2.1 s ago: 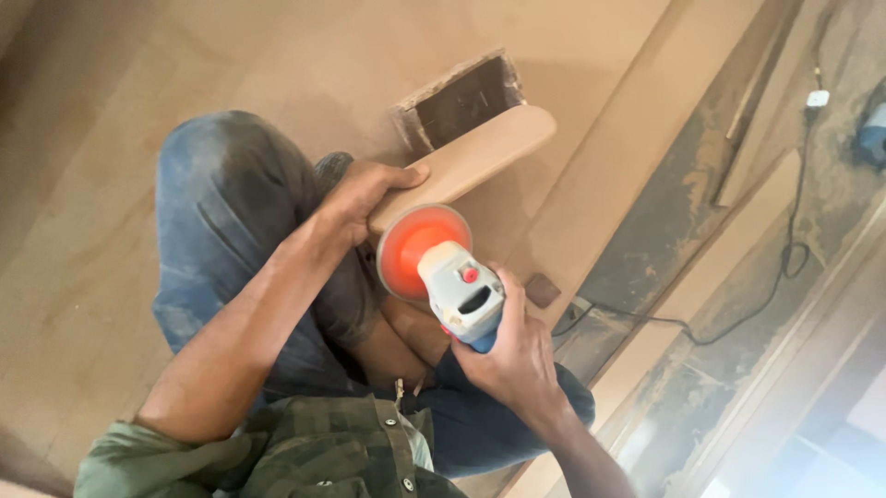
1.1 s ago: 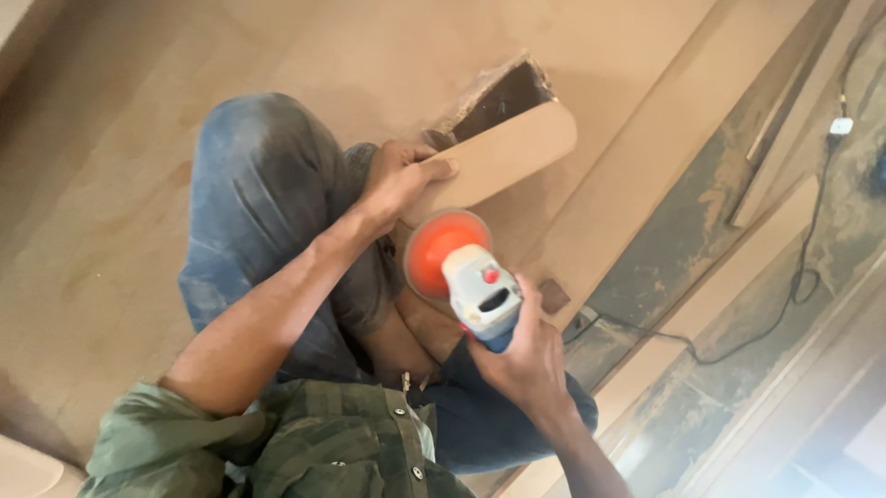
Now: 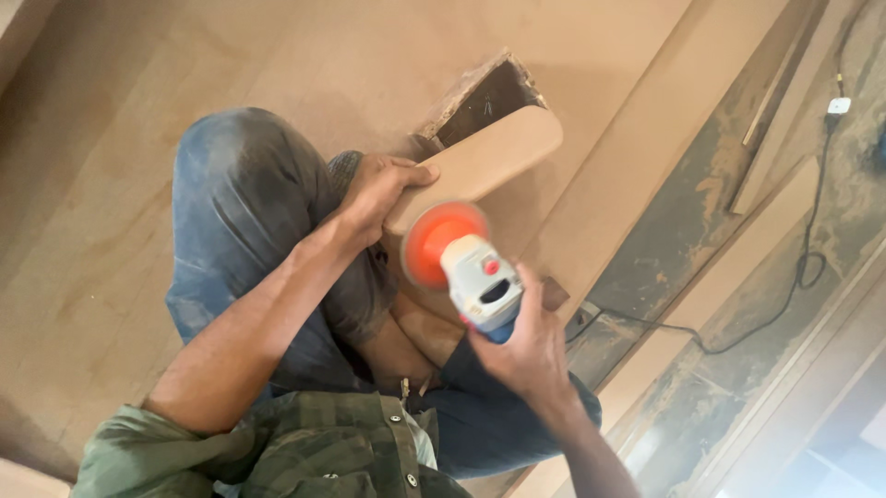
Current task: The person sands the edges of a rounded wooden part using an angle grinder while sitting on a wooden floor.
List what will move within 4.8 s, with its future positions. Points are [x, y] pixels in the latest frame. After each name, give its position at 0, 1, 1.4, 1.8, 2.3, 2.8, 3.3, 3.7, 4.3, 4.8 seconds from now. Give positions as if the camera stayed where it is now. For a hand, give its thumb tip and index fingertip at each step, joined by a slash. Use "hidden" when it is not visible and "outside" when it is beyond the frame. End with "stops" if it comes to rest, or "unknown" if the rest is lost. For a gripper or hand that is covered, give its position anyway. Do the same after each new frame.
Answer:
rounded wooden board: [475, 166] [473, 169] [472, 181] [462, 160] [473, 124] [491, 130] [473, 94] [472, 98] [477, 113] [476, 126]
blue angle grinder with orange disc: [483, 290] [467, 301] [626, 220] [596, 285] [596, 280] [586, 287] [582, 281] [570, 281] [570, 288] [630, 272]
left hand: [432, 169]/[438, 179] [425, 169]/[437, 188] [426, 176]/[430, 194] [430, 176]/[397, 142] [433, 157]/[452, 87] [451, 133]/[461, 96] [443, 73]/[437, 46] [479, 137]/[506, 65] [486, 139]/[511, 99] [491, 133]/[507, 121]
right hand: [473, 318]/[523, 255] [451, 332]/[504, 266] [597, 225]/[646, 190] [610, 281]/[595, 256] [610, 278]/[587, 260] [596, 280]/[576, 267] [590, 277]/[575, 265] [577, 279]/[568, 264] [570, 283]/[565, 268] [596, 271]/[663, 245]

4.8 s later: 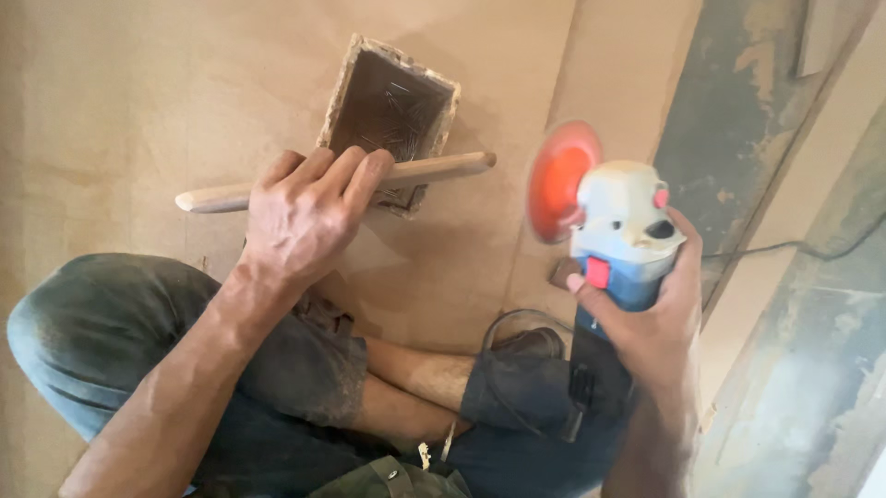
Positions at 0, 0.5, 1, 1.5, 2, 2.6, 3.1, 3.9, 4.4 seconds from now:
rounded wooden board: [339, 183] [340, 193] [340, 157] [338, 133] stops
blue angle grinder with orange disc: [620, 263] [566, 261] [604, 290] [615, 290] [553, 272] [565, 261] [585, 274] [572, 266] [584, 261]
left hand: [365, 178]/[373, 157] [370, 186]/[376, 171] [382, 195]/[387, 108] [369, 151]/[395, 119] [377, 146]/[395, 122] [377, 146]/[395, 122] [377, 142]/[401, 121] [373, 143]/[395, 128] [379, 142]/[399, 117]
right hand: [575, 278]/[658, 207] [531, 299]/[602, 213] [580, 300]/[612, 254] [570, 312]/[644, 256] [513, 302]/[601, 232] [529, 300]/[607, 229] [542, 303]/[626, 240] [529, 291]/[611, 225] [542, 282]/[617, 211]

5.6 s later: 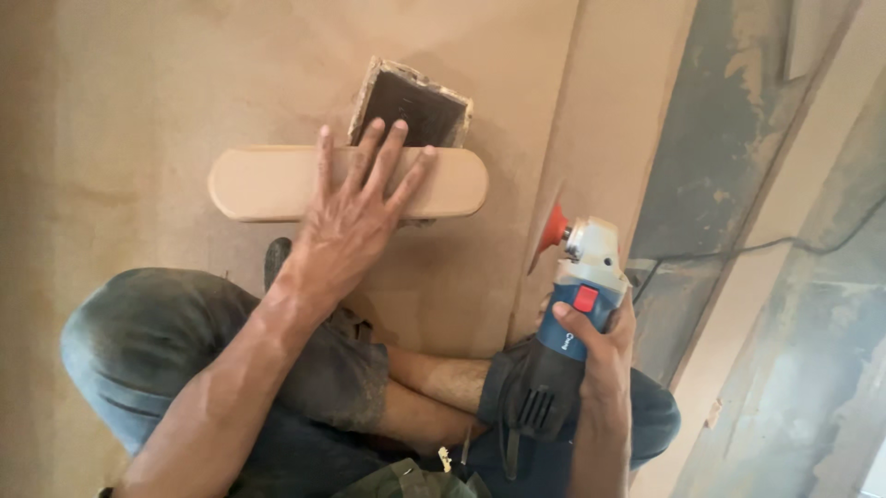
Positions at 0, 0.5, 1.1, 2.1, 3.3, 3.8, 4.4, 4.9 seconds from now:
rounded wooden board: [349, 183] [370, 201] [427, 151] [355, 135] [353, 146] stops
blue angle grinder with orange disc: [579, 302] [571, 323] [563, 330] [569, 331] [576, 301] [543, 297] [551, 297] [531, 297]
left hand: [386, 213]/[424, 149] [425, 223]/[418, 132] [448, 205]/[407, 113] [341, 166]/[270, 151] [372, 158]/[400, 135] [380, 157]/[402, 140] [380, 161]/[400, 147] [377, 163]/[399, 149]
right hand: [557, 307]/[586, 266] [559, 325]/[576, 295] [550, 331]/[565, 302] [556, 330]/[567, 300] [534, 322]/[619, 269] [511, 327]/[589, 266] [516, 323]/[588, 263] [498, 332]/[574, 272]

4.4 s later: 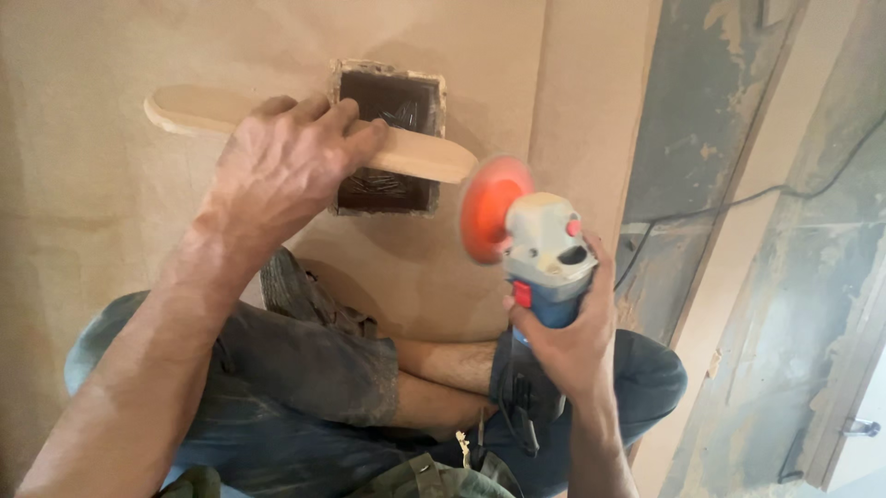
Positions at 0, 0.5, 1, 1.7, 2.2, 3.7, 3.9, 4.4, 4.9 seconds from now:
rounded wooden board: [313, 134] [312, 131] [314, 164] [324, 190] [322, 194] [321, 194] stops
blue angle grinder with orange disc: [545, 270] [525, 272] [568, 293] [553, 265] [571, 277] [545, 274] [534, 275] [524, 270] [507, 269]
left hand: [347, 141]/[367, 123] [344, 143]/[366, 125] [380, 213]/[366, 116] [367, 182]/[369, 171] [367, 181]/[365, 180] [360, 187]/[366, 174] [357, 193]/[369, 173] [363, 188]/[372, 170] [366, 198]/[371, 168]
right hand: [511, 300]/[583, 231] [493, 312]/[568, 241] [538, 309]/[594, 258] [516, 299]/[594, 224] [534, 294]/[590, 230] [515, 289]/[559, 227] [503, 295]/[558, 232] [490, 301]/[558, 236] [472, 298]/[544, 242]

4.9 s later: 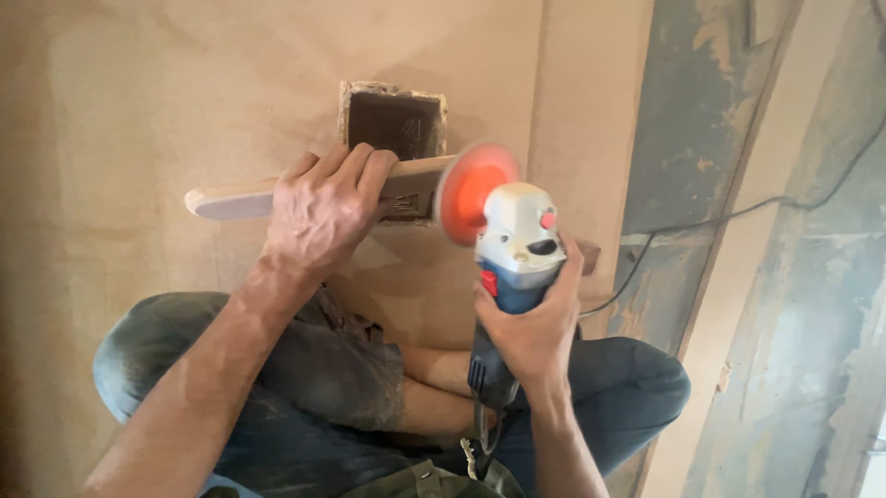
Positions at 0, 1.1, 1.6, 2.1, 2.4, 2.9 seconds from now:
rounded wooden board: [330, 187] [333, 167] [337, 170] [336, 157] [347, 144] [337, 113]
blue angle grinder with orange disc: [518, 260] [528, 239] [524, 230] [578, 257] [649, 231] [709, 205]
left hand: [378, 191]/[384, 162] [386, 194]/[387, 121] [397, 193]/[377, 100] [397, 181]/[357, 88] [402, 150]/[358, 69] [373, 157]/[304, 40]
right hand: [483, 289]/[554, 233] [499, 256]/[555, 202] [486, 240]/[562, 191] [586, 254]/[560, 232] [638, 259]/[617, 211] [693, 207]/[684, 207]

